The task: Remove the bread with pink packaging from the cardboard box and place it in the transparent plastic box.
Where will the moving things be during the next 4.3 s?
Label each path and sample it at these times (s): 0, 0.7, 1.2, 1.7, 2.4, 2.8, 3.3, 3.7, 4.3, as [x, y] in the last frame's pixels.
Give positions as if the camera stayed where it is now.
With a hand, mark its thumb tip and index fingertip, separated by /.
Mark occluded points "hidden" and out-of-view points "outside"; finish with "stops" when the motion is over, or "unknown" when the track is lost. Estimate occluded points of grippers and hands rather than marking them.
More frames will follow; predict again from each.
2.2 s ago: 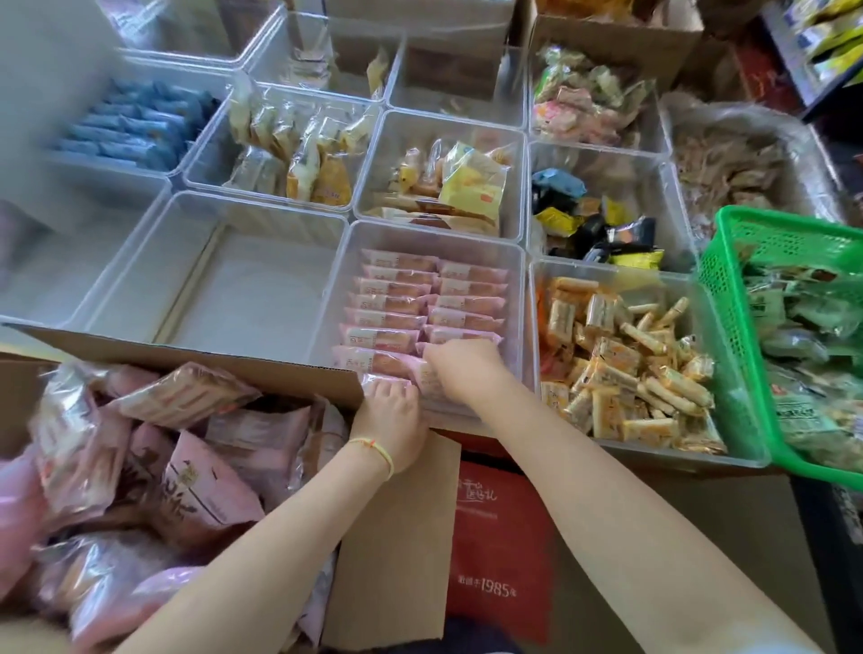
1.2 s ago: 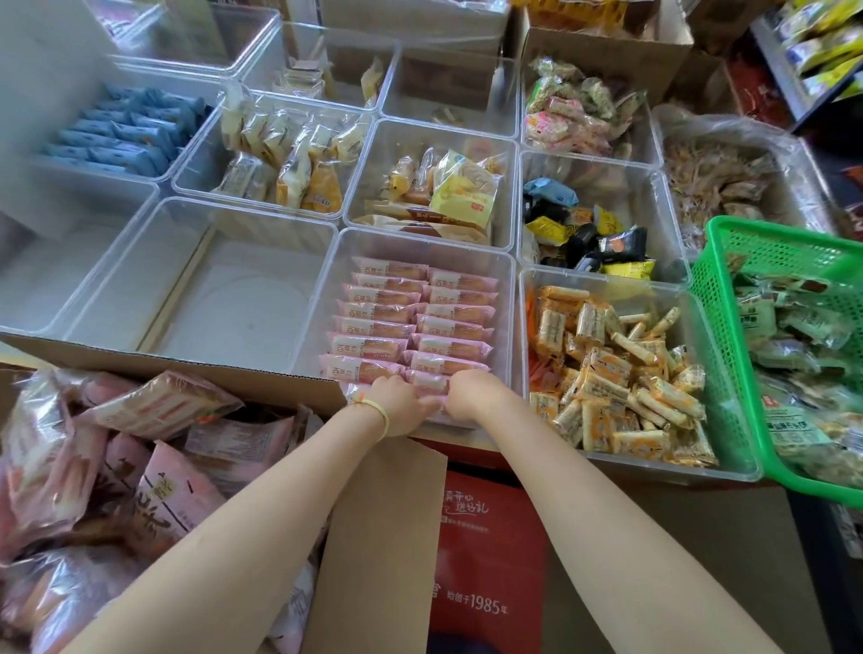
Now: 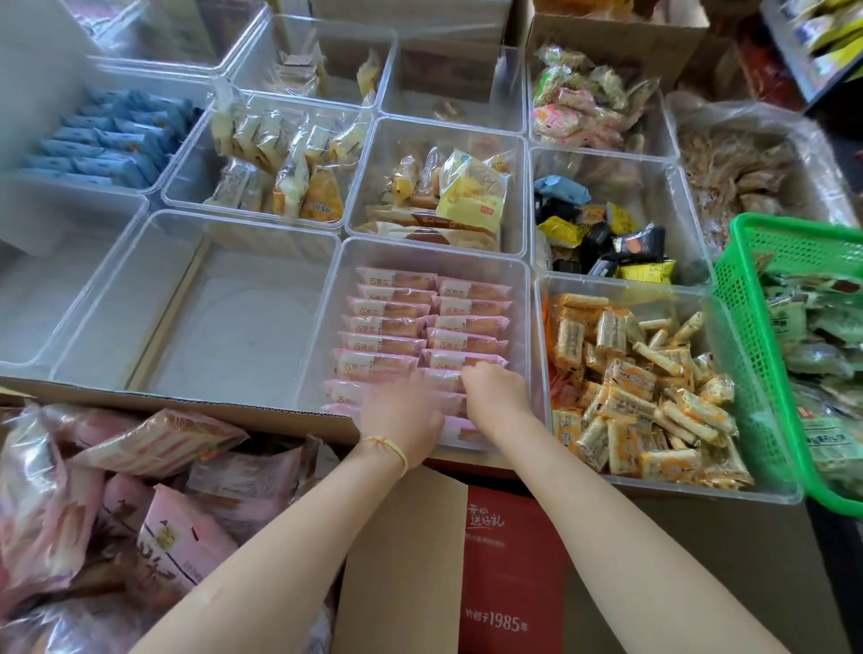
left hand: [431, 399]/[418, 369] [420, 380]/[408, 375] [426, 353]/[413, 335] [420, 337]/[407, 322] [420, 323]/[410, 298] [418, 325]/[416, 332] [431, 304]/[420, 287] [424, 301]/[407, 288] [410, 301]/[406, 287]
right hand: [480, 389]/[471, 381] [465, 368]/[469, 353] [457, 348]/[461, 339] [467, 332]/[465, 328] [472, 321]/[464, 315] [474, 311]/[473, 306] [463, 311]/[454, 302] [474, 292]/[469, 287] [457, 301]/[460, 283]

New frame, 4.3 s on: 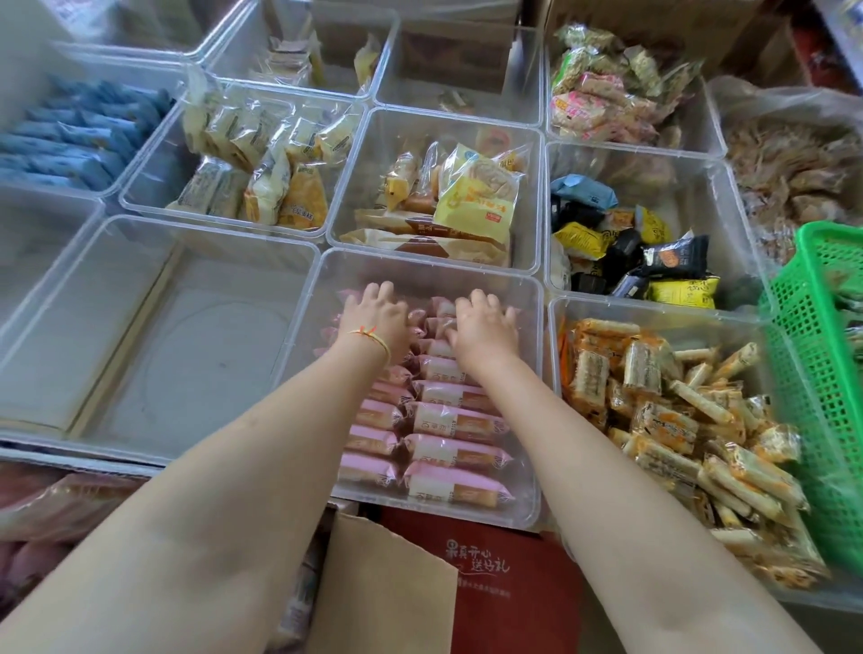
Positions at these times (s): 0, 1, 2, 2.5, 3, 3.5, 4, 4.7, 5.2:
pink strawberry toast packet: [61, 508] [61, 508] [61, 508] [61, 508] [61, 508] [61, 508] [41, 525] [38, 521] outside
pink strawberry toast packet: outside outside outside outside outside outside outside [3, 594] outside
left hand: [400, 324]/[397, 306] [402, 374]/[412, 324] [330, 366]/[339, 371] [67, 576]/[91, 577] outside outside outside outside outside
right hand: [457, 324]/[460, 303] [430, 370]/[452, 327] [404, 393]/[395, 399] outside/[88, 651] [9, 650]/[33, 629] outside outside outside outside

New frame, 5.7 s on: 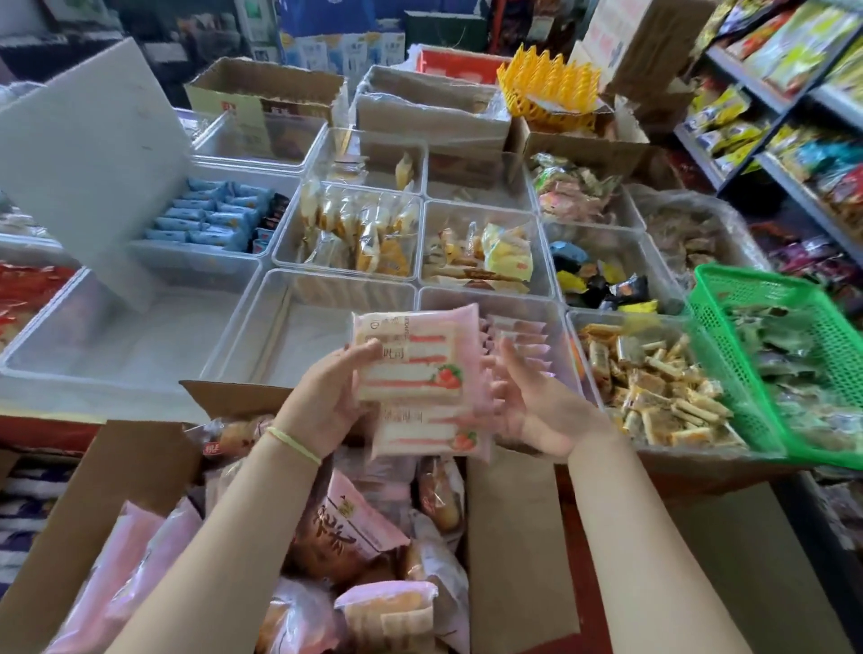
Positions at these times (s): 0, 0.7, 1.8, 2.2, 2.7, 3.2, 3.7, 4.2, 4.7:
pink strawberry toast packet: [429, 426] [483, 307] [464, 292] stops
pink strawberry toast packet: [415, 357] [406, 330] [463, 318] stops
pink strawberry toast packet: hidden hidden hidden hidden [248, 513] [247, 503] [316, 435] [395, 427] [506, 387]
pink strawberry toast packet: [159, 560] [159, 560] [159, 560] [159, 560] [159, 560] [170, 580] [154, 583] [375, 514] [443, 463]
left hand: [385, 347]/[395, 345] [401, 320]/[406, 312] [440, 299]/[426, 289] [419, 357]/[430, 360] [221, 471]/[230, 467] [172, 513]/[172, 475] [202, 477]/[218, 463] [332, 495]/[358, 466] [440, 403]/[428, 410]
right hand: [498, 347]/[455, 363] [507, 298]/[506, 297] [501, 328]/[506, 310] [472, 378]/[457, 379] [256, 509]/[259, 494] [242, 508]/[248, 512] [332, 417]/[309, 418] [413, 426]/[392, 424] [533, 383]/[503, 378]

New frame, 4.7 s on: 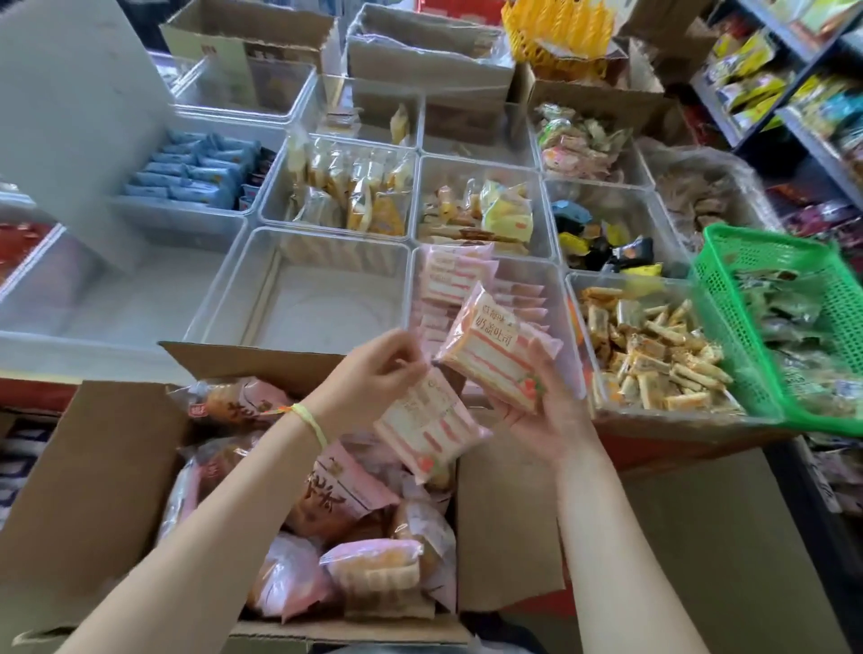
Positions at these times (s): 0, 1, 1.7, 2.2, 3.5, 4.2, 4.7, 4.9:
pink strawberry toast packet: [496, 348] [458, 281] stops
pink strawberry toast packet: [429, 425] [452, 301] stops
pink strawberry toast packet: [181, 499] [181, 499] [181, 499] [181, 499] [217, 453] [472, 285] [455, 329] [454, 328]
left hand: [427, 364]/[414, 371] [427, 267]/[428, 270] [432, 284]/[412, 270] [419, 341]/[432, 347] [153, 429]/[161, 415] [436, 275]/[425, 278] [418, 310]/[414, 319] [419, 309]/[413, 294]
right hand: [522, 342]/[493, 338] [487, 290]/[483, 287] [494, 311]/[491, 296] [458, 359]/[444, 368] [200, 477]/[213, 454] [480, 295]/[494, 299] [484, 329]/[491, 324] [489, 336]/[489, 331]

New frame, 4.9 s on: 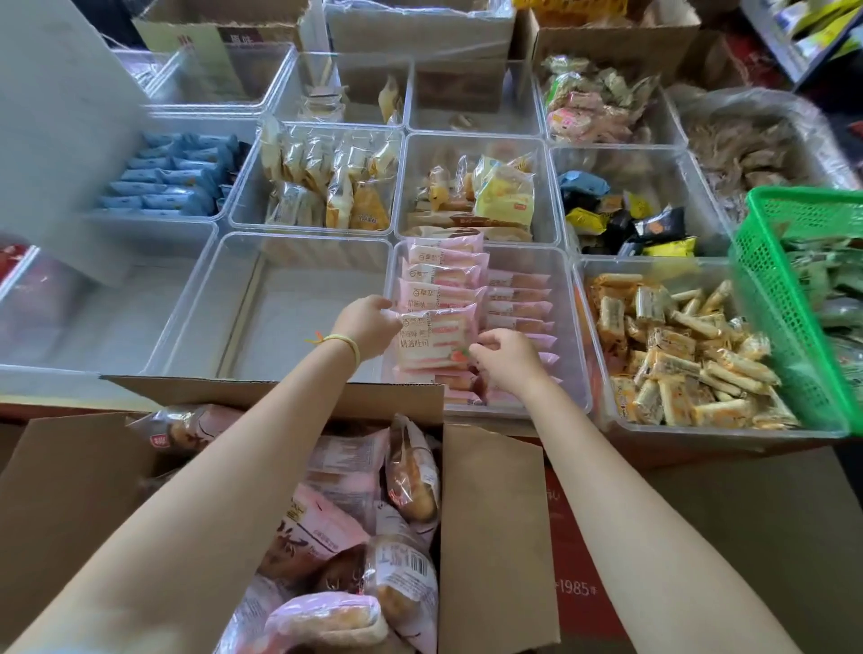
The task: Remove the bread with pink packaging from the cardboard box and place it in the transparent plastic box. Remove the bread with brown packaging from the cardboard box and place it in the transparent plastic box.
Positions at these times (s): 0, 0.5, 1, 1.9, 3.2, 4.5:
brown bun in clear and pink wrapper: [307, 535] [307, 535] [294, 517] [291, 446] [261, 285] [282, 284]
left hand: [391, 318]/[389, 300] [335, 420]/[346, 437] [221, 540]/[243, 508] [188, 575]/[176, 580] [128, 259]/[142, 256] [201, 312]/[203, 271]
right hand: [474, 346]/[477, 337] [393, 413]/[383, 449] [265, 575]/[299, 519] [256, 481]/[288, 458] [267, 253]/[257, 277] [249, 267]/[244, 278]

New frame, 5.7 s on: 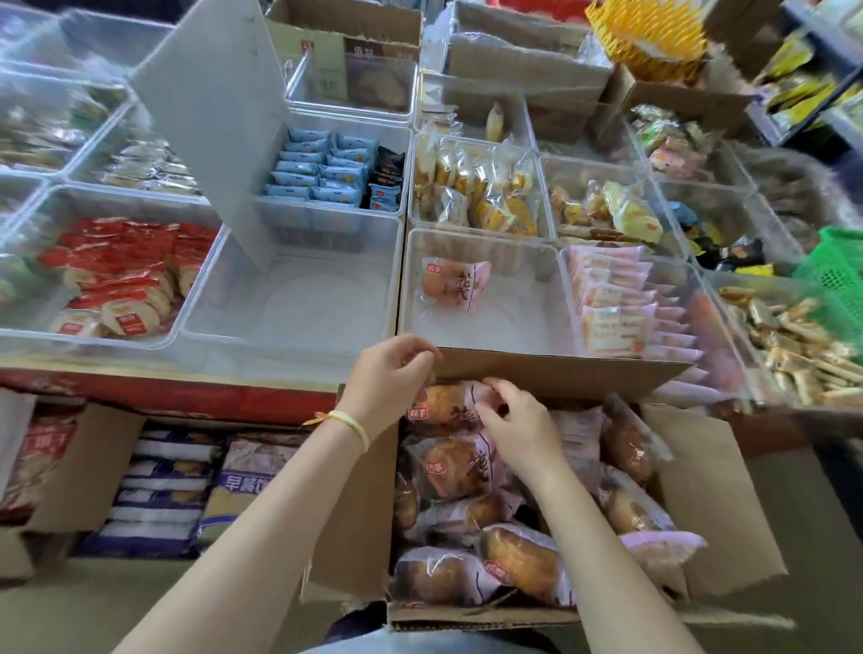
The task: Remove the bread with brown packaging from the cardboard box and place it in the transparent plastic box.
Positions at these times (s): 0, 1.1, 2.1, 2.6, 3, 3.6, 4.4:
brown bun in clear and pink wrapper: [448, 405] [470, 275] [448, 291] [449, 300] [449, 300] hidden hidden
brown bun in clear and pink wrapper: [456, 465] [456, 465] [456, 465] [456, 465] [435, 446] [474, 313] [461, 295]
left hand: [424, 353]/[439, 360] [408, 308]/[394, 294] [406, 321]/[398, 277] [385, 319]/[392, 323] [403, 327]/[409, 338] [452, 285]/[446, 283] [411, 288]/[416, 289]
right hand: [481, 398]/[483, 384] [512, 246]/[505, 250] [478, 254]/[472, 251] [473, 407]/[476, 407] [454, 414]/[465, 420] [526, 260]/[519, 271] [498, 272]/[494, 281]

